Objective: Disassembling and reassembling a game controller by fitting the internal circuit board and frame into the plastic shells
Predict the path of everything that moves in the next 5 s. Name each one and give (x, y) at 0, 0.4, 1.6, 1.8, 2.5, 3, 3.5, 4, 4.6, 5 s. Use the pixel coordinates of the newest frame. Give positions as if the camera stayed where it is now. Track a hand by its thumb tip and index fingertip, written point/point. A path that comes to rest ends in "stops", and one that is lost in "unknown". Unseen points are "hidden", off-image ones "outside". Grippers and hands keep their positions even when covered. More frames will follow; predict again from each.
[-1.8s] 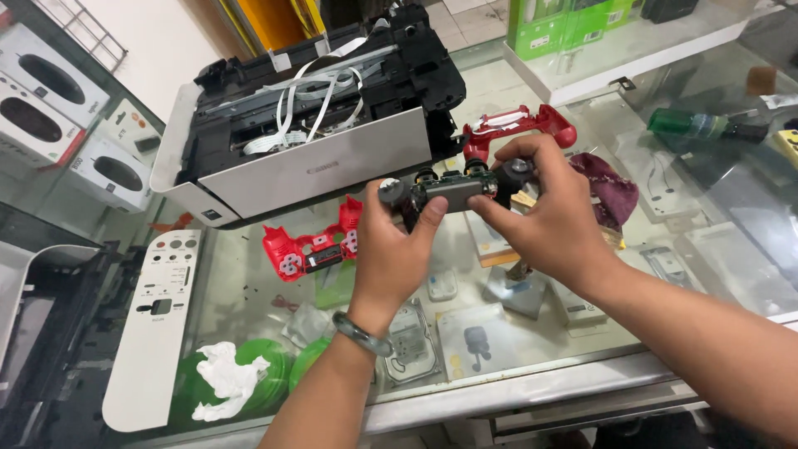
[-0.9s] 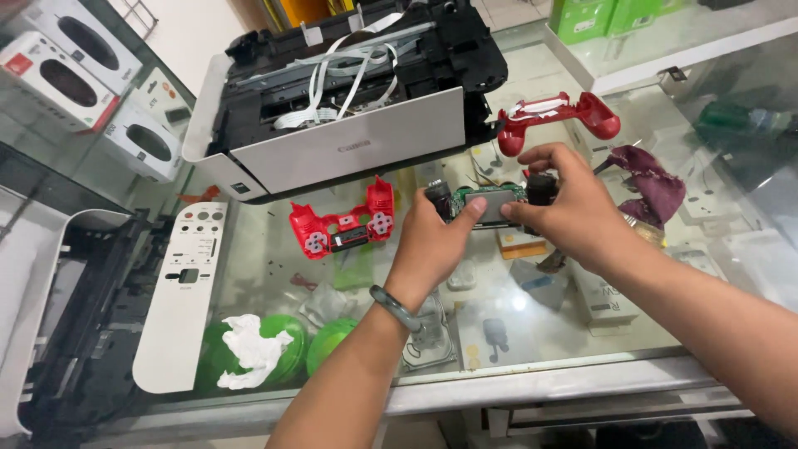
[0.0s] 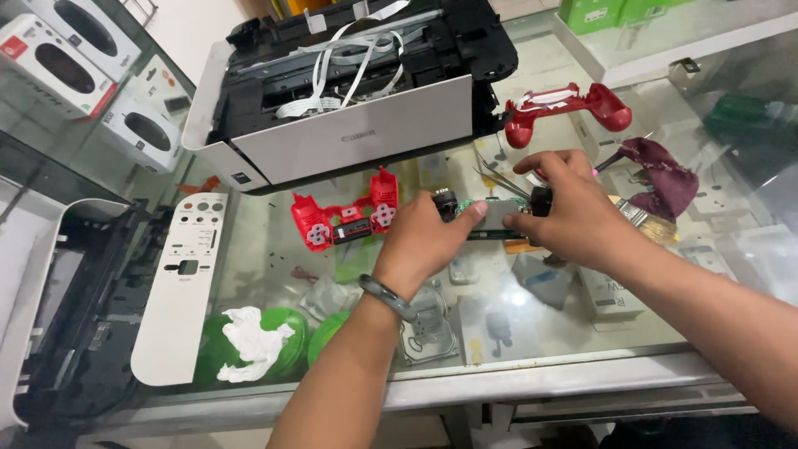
controller circuit board and black frame assembly: (494, 215) (492, 225) (485, 224) (479, 196) (482, 195) (484, 193) (481, 170) (494, 179) (476, 171) (482, 173)
left hand: (482, 204)/(443, 218) (465, 191)/(438, 251) (470, 216)/(428, 216) (463, 202)/(426, 184) (479, 208)/(436, 175) (479, 202)/(439, 158) (469, 172)/(441, 150) (495, 195)/(444, 162) (486, 187)/(475, 164) (504, 188)/(474, 156)
right hand: (509, 224)/(517, 173) (514, 199)/(521, 167) (514, 224)/(549, 214) (506, 201)/(531, 186) (500, 210)/(533, 177) (504, 207)/(522, 171) (503, 192)/(527, 162) (503, 188)/(528, 137) (491, 207)/(506, 168) (493, 210)/(509, 168)

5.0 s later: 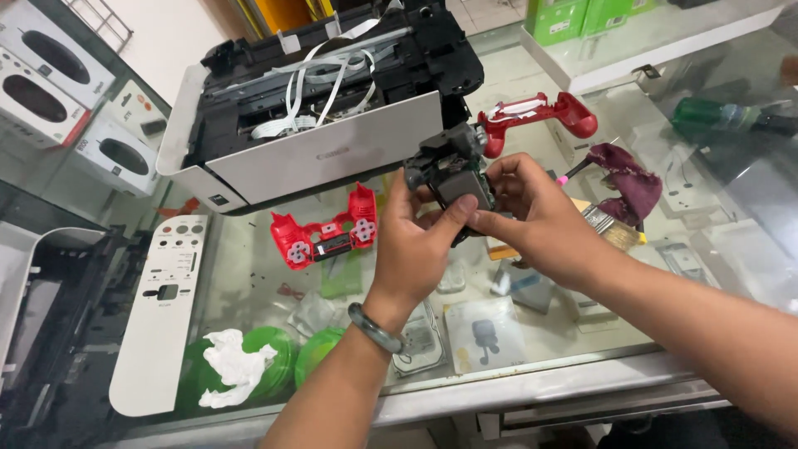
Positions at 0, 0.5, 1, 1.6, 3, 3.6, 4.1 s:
controller circuit board and black frame assembly: (456, 183) (459, 190) (458, 196) (330, 166) (338, 170) (394, 183) (396, 182)
red controller front shell with button pads: (327, 233) (327, 233) (327, 233) (327, 233) (514, 164) (523, 146) (523, 151)
left hand: (477, 197)/(447, 167) (471, 206)/(429, 163) (478, 213)/(430, 168) (343, 170)/(283, 149) (337, 161)/(318, 152) (394, 174)/(394, 159) (383, 160)/(401, 156)
right hand: (469, 218)/(483, 177) (474, 227)/(471, 185) (468, 226)/(464, 182) (446, 216)/(442, 195) (471, 225)/(503, 185) (469, 147)/(476, 159) (480, 157)/(489, 163)

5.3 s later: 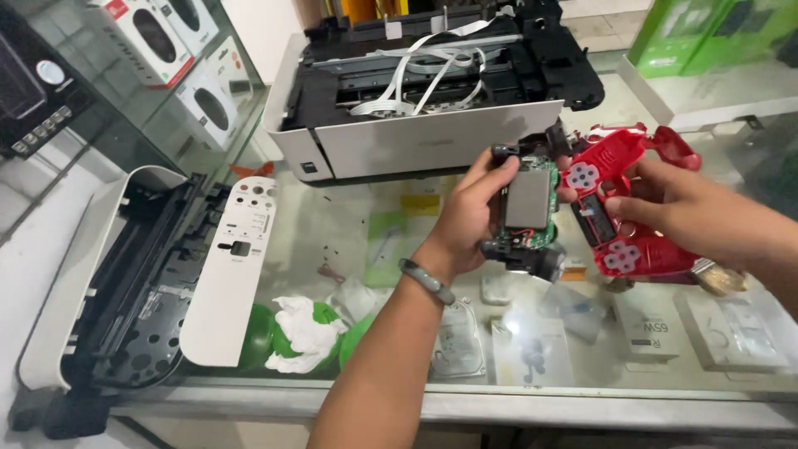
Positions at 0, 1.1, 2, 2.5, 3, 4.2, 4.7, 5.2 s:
controller circuit board and black frame assembly: (529, 202) (553, 260) (549, 272) (551, 289) (576, 302) (510, 209) (538, 210) (597, 248)
red controller front shell with button pads: (614, 212) (688, 202) (675, 196) (683, 183) (671, 195) (655, 201) (602, 272) (601, 278)
left hand: (516, 159)/(530, 146) (551, 222)/(546, 219) (550, 230)/(551, 217) (561, 249)/(565, 237) (587, 263)/(585, 254) (501, 176)/(499, 156) (524, 183)/(516, 154) (589, 215)/(575, 169)
right hand: (606, 199)/(617, 203) (659, 209)/(653, 191) (656, 205)/(664, 180) (659, 209)/(677, 168) (638, 221)/(660, 185) (636, 202)/(633, 179) (576, 256)/(571, 243) (615, 217)/(614, 221)

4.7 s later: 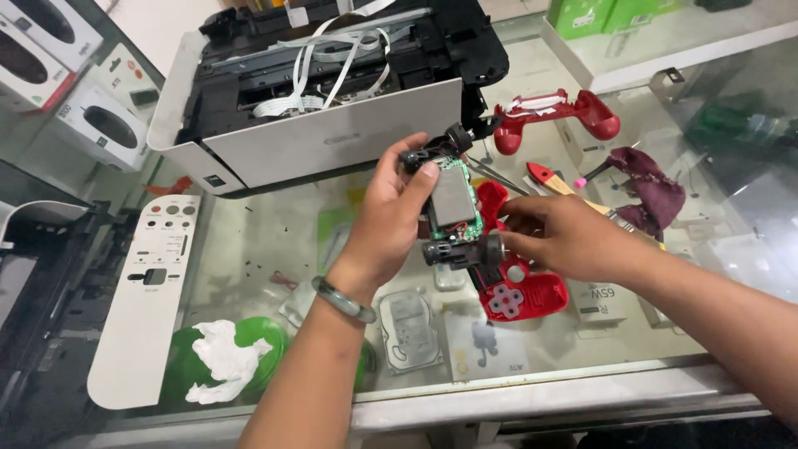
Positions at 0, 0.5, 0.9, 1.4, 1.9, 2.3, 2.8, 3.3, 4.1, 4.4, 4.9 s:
controller circuit board and black frame assembly: (451, 200) (506, 235) (495, 220) (525, 236) (539, 186) (524, 214) (509, 240) (507, 250) stops
red controller front shell with button pads: (511, 259) (499, 272) stops
left hand: (430, 174)/(423, 143) (487, 204)/(478, 154) (470, 185)/(470, 154) (489, 199)/(481, 172) (406, 193)/(417, 180) (423, 219)/(432, 212) (438, 218)/(451, 207) (434, 209)/(450, 196) (433, 223)/(448, 208) stops
right hand: (498, 242)/(496, 228) (524, 200)/(524, 204) (525, 236)/(504, 211) (524, 252)/(508, 219) (544, 192)/(542, 182) (532, 216)/(528, 206) (510, 228)/(509, 224) (514, 237)/(506, 235) (505, 238)/(499, 236) (505, 243)/(499, 239) (507, 246)/(501, 242)

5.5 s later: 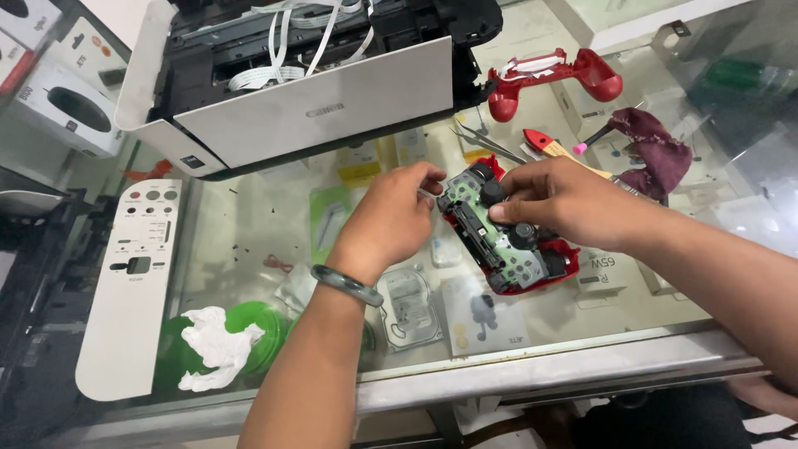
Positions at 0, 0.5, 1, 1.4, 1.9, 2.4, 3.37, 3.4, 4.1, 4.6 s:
controller circuit board and black frame assembly: (501, 227) (510, 206) (537, 159) (535, 170) (516, 182) (478, 152) (504, 191) (505, 191) (509, 203) (502, 208)
left hand: (426, 197)/(441, 180) (420, 192)/(439, 176) (416, 189)/(436, 175) (430, 202)/(436, 194) (469, 159)/(516, 164) (462, 156)/(461, 143) (493, 195)/(481, 186) (496, 196)/(482, 186) (457, 173)/(460, 159) (441, 178)/(446, 166)
right hand: (501, 215)/(489, 213) (510, 196)/(504, 191) (549, 179)/(554, 164) (525, 183)/(546, 155) (533, 192)/(531, 192) (540, 149)/(533, 125) (517, 180)/(502, 178) (518, 183)/(500, 174) (516, 198)/(497, 174) (508, 197)/(487, 176)

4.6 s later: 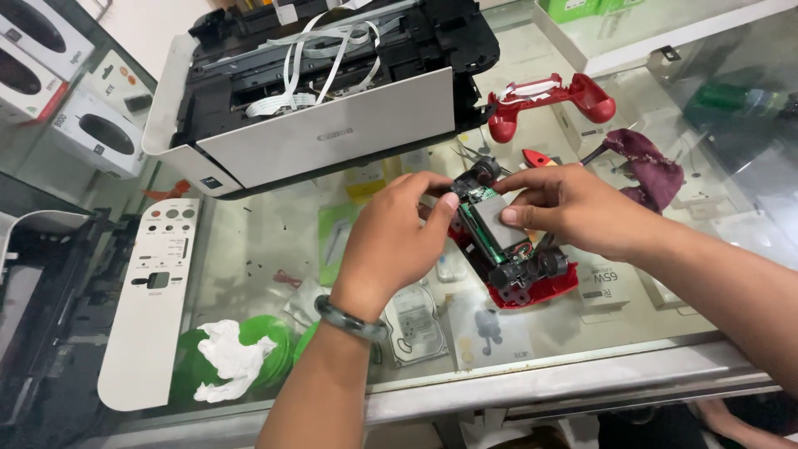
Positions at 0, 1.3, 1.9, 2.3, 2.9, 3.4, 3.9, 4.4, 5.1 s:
controller circuit board and black frame assembly: (503, 224) (519, 226) (509, 236) (514, 226) (516, 197) (526, 192) (517, 199) (521, 194) (529, 186)
red controller front shell with button pads: (506, 268) (506, 268) (506, 268) (506, 268) (506, 268) (500, 252) (498, 253) (497, 246) (481, 242)
left hand: (444, 198)/(449, 185) (458, 196)/(452, 196) (449, 217)/(446, 218) (447, 201)/(452, 191) (458, 213)/(441, 213) (453, 208)/(446, 208) (461, 202)/(464, 210) (453, 196)/(464, 203) (439, 188)/(461, 202)
right hand: (508, 215)/(489, 194) (524, 209)/(500, 198) (504, 224)/(494, 211) (516, 209)/(501, 198) (523, 181)/(507, 169) (534, 174)/(516, 164) (533, 189)/(519, 159) (536, 189)/(523, 154) (543, 174)/(537, 151)

